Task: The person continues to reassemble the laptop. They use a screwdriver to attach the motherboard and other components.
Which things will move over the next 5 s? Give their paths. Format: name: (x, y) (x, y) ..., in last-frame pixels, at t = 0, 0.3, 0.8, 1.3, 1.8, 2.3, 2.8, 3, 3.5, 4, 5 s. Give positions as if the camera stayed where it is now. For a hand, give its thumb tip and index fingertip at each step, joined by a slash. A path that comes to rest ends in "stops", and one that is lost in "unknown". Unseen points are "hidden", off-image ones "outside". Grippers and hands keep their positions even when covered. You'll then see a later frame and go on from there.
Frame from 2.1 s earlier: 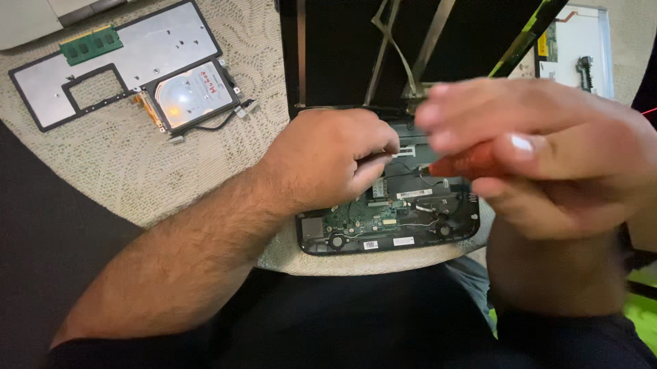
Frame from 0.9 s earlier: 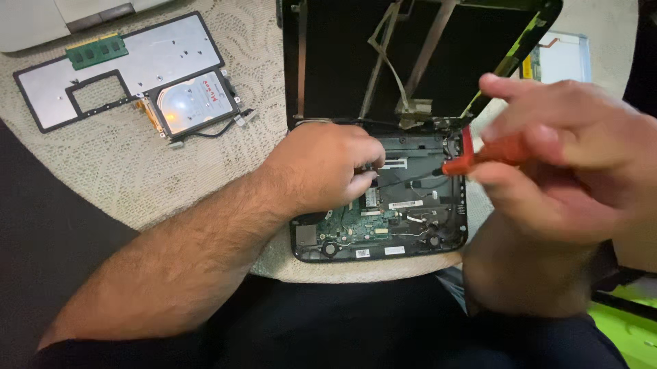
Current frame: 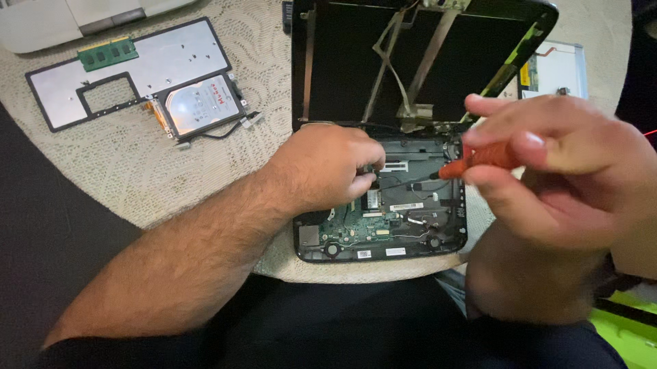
red-handled screwdriver: (454, 169) (455, 158) (445, 167) (447, 174) (447, 183) (511, 214) (615, 207) (548, 185) (478, 177) (481, 177) (483, 170)
left hand: (368, 180)/(370, 171) (388, 192)/(403, 173) (399, 187)/(399, 187) (398, 191)/(399, 190) (393, 193)/(401, 193) (369, 169)/(384, 167) (372, 204)/(370, 203) (375, 203)/(374, 203) (385, 184)/(391, 186) (331, 263)/(332, 260) (327, 254)/(316, 256)
right hand: (475, 178)/(517, 137) (469, 157)/(522, 112) (461, 178)/(500, 137) (448, 183)/(497, 150) (429, 191)/(469, 170) (544, 237)/(567, 214) (629, 238)/outside (543, 210)/(546, 230) (469, 204)/(473, 198) (475, 210)/(486, 199) outside

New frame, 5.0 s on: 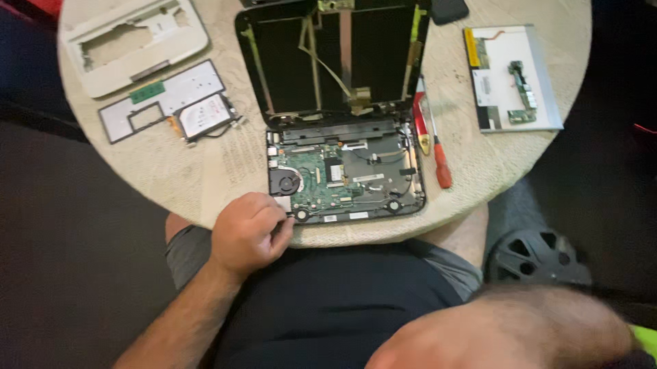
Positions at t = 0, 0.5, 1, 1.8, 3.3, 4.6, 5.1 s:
thin antenna wire with gold connector: (374, 189) (374, 189) (374, 189) (374, 189) (358, 179) (353, 183) (346, 187)
left hand: (292, 218)/(282, 220) (288, 217)/(278, 223) (288, 218)/(276, 224) (292, 225)/(280, 223) (338, 185)/(329, 169) (335, 160)/(319, 157) (328, 155)/(315, 158)

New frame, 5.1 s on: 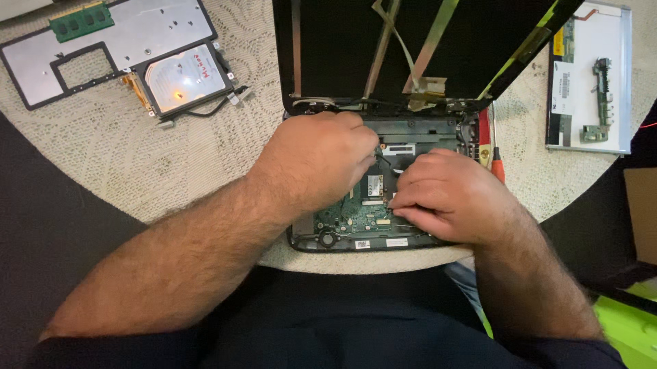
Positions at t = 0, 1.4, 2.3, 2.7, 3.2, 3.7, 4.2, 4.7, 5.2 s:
thin antenna wire with gold connector: (390, 205) (404, 201) (415, 202) (416, 203) (416, 209) (419, 208) stops
left hand: (369, 157)/(350, 158) (400, 202)/(372, 201) (402, 209)/(400, 211) (404, 211)/(405, 213) (402, 210)/(403, 217) (406, 210)/(407, 211) (411, 210)/(407, 212) (413, 214)/(410, 213) (414, 214)/(412, 212)
right hand: (393, 209)/(391, 208) (404, 203)/(408, 204) (416, 209)/(418, 205) (417, 210)/(419, 204) (415, 213)/(419, 207) (418, 210)/(424, 207) (420, 212)/(424, 208) stops

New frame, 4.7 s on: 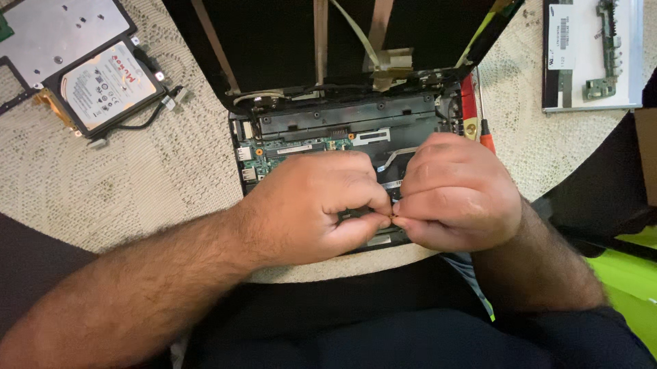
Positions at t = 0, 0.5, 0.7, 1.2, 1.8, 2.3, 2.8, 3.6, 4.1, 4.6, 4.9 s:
thin antenna wire with gold connector: (392, 216) (392, 216) (393, 216) (393, 218) (384, 212) (377, 198) (376, 202) (355, 188) (358, 186) stops
left hand: (385, 217)/(382, 217) (387, 217)/(383, 216) (386, 214)/(382, 217) (385, 219)/(385, 219) (374, 210)/(375, 215) (331, 178)/(320, 186) (327, 207)/(316, 201) (327, 200)/(319, 197) (320, 201)/(324, 204) (318, 201)/(328, 208) (315, 203)/(326, 209)
right hand: (395, 220)/(399, 211) (395, 219)/(399, 209) (393, 215)/(400, 210) (395, 221)/(400, 211) (388, 214)/(391, 206) (381, 196)/(385, 196) (379, 200)/(378, 199) (363, 187)/(367, 187) stops

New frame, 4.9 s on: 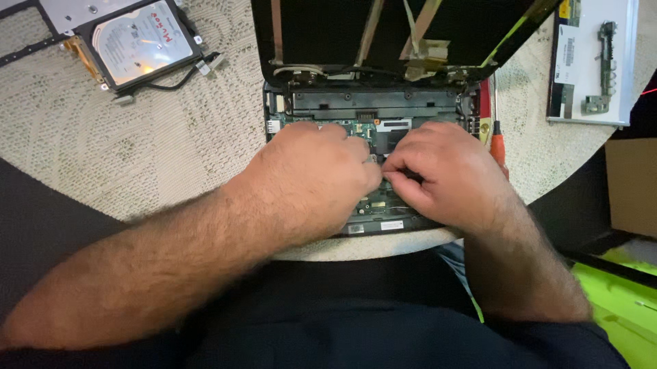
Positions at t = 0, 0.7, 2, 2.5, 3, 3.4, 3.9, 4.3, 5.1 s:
thin antenna wire with gold connector: (382, 172) (382, 173) (386, 171) (387, 177) (386, 175) (407, 184) stops
left hand: (338, 185)/(347, 193) (345, 191)/(349, 187) (340, 187)/(342, 194) (344, 190)/(350, 193) (347, 189)/(353, 192) (342, 192)/(350, 187) (341, 189)/(346, 183) (367, 191)/(365, 189) (373, 182)/(374, 177)
right hand: (388, 175)/(387, 177) (388, 175)/(387, 175) (397, 170)/(392, 170) (399, 178)/(394, 179) (399, 177)/(391, 177) (530, 184)/(520, 183) (489, 199)/(486, 206) (477, 214)/(481, 218) (489, 194)/(493, 196)

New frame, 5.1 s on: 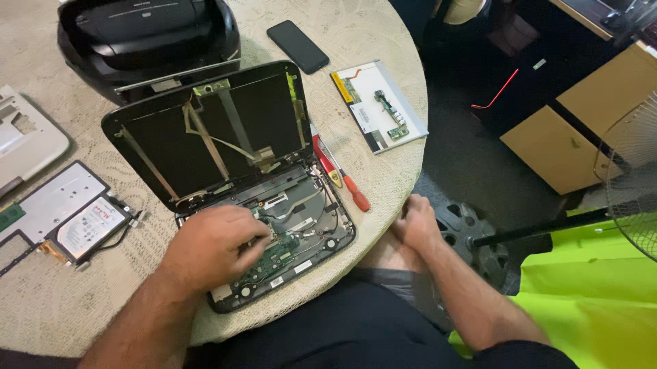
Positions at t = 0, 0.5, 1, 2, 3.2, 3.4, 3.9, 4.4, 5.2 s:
left hand: (267, 239)/(268, 236) (262, 235)/(264, 233) (236, 221)/(235, 220) (219, 201)/(221, 203) (224, 221)/(223, 223) (223, 225)/(223, 227) (227, 226)/(223, 224) (224, 223)/(224, 219) (222, 223)/(222, 217)
right hand: (393, 214)/(400, 213) (380, 226)/(398, 206) (387, 218)/(403, 205) (400, 232)/(388, 213) (261, 210)/(261, 207) stops

